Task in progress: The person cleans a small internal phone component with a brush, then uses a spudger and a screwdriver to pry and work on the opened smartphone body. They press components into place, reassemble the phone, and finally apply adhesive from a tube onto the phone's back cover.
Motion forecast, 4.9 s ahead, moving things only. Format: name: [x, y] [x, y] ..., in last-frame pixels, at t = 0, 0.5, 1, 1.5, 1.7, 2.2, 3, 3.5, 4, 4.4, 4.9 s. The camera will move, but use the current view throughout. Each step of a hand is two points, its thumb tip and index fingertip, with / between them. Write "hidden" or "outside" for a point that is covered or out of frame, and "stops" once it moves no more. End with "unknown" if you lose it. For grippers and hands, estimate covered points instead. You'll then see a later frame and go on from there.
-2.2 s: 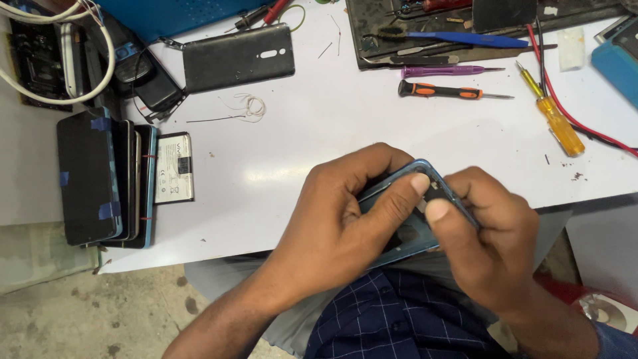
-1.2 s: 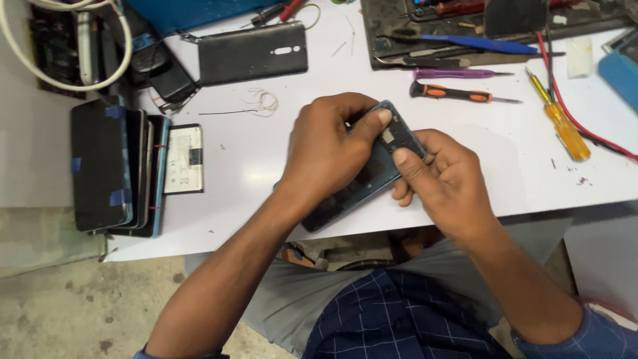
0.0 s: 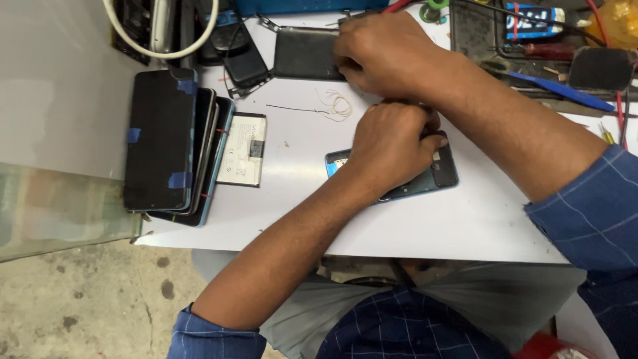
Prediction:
purple precision screwdriver: [538, 116] [538, 116] [538, 116] [538, 116] [538, 116] [538, 116] [532, 118] [565, 122] [509, 131] stops
left hand: [439, 144]/[431, 134] [423, 140]/[424, 133] [428, 143]/[421, 137] [427, 141]/[419, 139] [427, 141]/[419, 139] stops
right hand: [330, 62]/[333, 59] [462, 94]/[471, 108] [448, 159]/[452, 151] [459, 156]/[451, 146] [465, 164]/[452, 152] [538, 135]/[536, 118] [554, 124]/[562, 107] [527, 138]/[534, 122] [480, 146]/[489, 134] [482, 145]/[491, 129] [478, 146]/[487, 134]

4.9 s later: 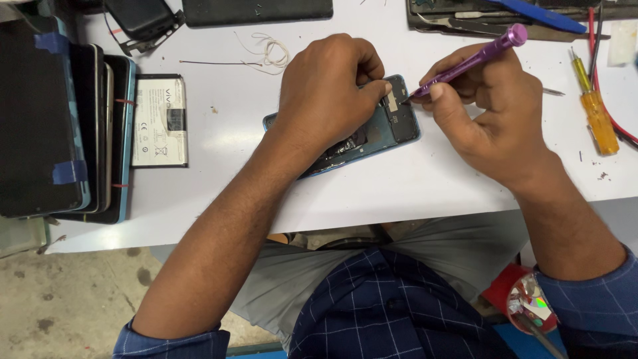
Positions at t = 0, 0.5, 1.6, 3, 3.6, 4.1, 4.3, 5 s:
purple precision screwdriver: [469, 64] [465, 69] [469, 52] [443, 84] [413, 103] hidden hidden hidden
left hand: [384, 88]/[373, 81] [385, 91]/[378, 81] [419, 98]/[419, 85] [388, 94]/[381, 80] stops
right hand: [436, 88]/[446, 71] [434, 92]/[433, 73] [459, 72]/[461, 41] [433, 92]/[445, 59] [446, 90]/[471, 64] [446, 88]/[472, 75] [460, 80]/[480, 76] [449, 83]/[465, 82]

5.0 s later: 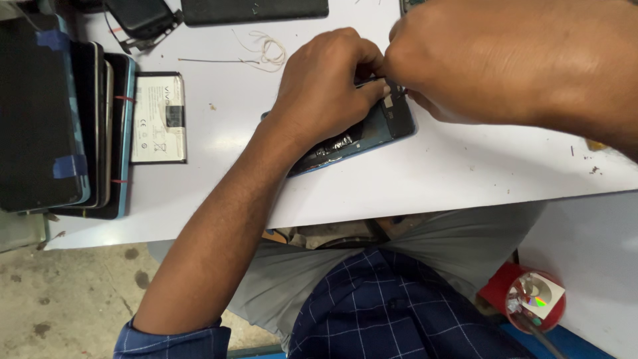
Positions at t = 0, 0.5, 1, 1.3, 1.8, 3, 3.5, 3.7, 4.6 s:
purple precision screwdriver: hidden outside outside outside outside outside outside outside [437, 107]
right hand: [441, 76]/[457, 75] outside outside outside outside [225, 3]/outside [226, 2]/outside outside [418, 119]/[415, 108]

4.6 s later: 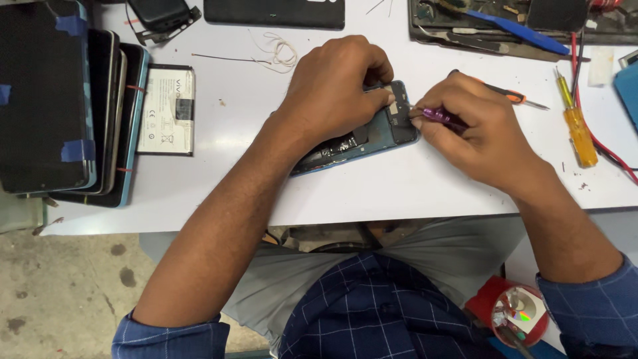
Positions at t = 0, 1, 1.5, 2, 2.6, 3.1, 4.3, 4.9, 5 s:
purple precision screwdriver: [442, 117] [419, 142] [418, 158] [425, 153] [431, 155] [426, 164] [469, 119] [448, 114] [446, 116]
left hand: [386, 97]/[381, 81] [383, 98]/[378, 82] [385, 97]/[380, 79] [386, 98]/[379, 82] [387, 98]/[380, 80] [388, 97]/[381, 80] [388, 110]/[380, 81] [388, 94]/[373, 71] [386, 92]/[372, 70]
right hand: [423, 127]/[420, 116] [411, 145]/[401, 134] [414, 156]/[401, 146] [419, 152]/[402, 140] [426, 151]/[405, 138] [420, 157]/[404, 141] [460, 130]/[461, 110] [453, 120]/[455, 105] [448, 121]/[452, 107]

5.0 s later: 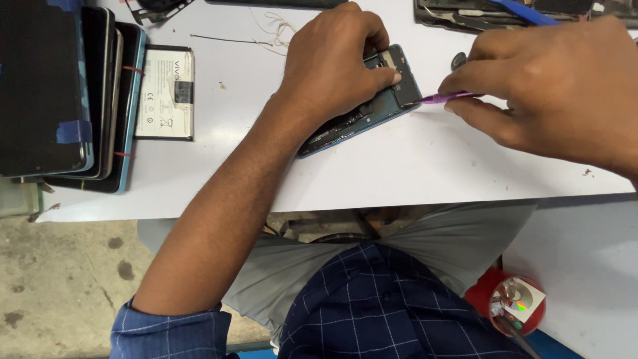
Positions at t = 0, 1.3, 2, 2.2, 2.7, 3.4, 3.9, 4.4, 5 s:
purple precision screwdriver: [454, 97] hidden [422, 94] [420, 95] [422, 97] [420, 97] [427, 71] [436, 37] outside
right hand: [455, 102]/[459, 88] [433, 103]/[465, 81] [433, 96]/[447, 68] [435, 88]/[450, 67] [429, 88]/[430, 63] [435, 83]/[450, 68] [464, 90]/[476, 86] [452, 46]/[469, 23] outside

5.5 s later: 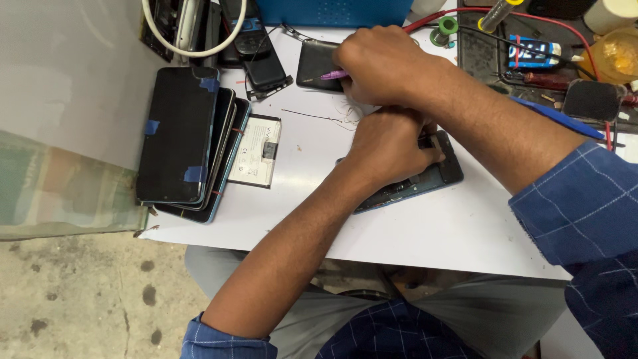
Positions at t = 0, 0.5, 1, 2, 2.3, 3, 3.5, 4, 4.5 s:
purple precision screwdriver: [338, 74] [346, 59] [455, 62] [489, 180] [488, 182] [494, 189] [490, 198] [486, 205] [497, 200]
right hand: [345, 86]/[347, 72] [340, 72]/[350, 67] [428, 72]/[437, 77] [467, 185]/[467, 178] [469, 185]/[468, 179] [470, 187]/[464, 175] [476, 190]/[467, 178] [474, 192]/[464, 180] [482, 189]/[471, 174]

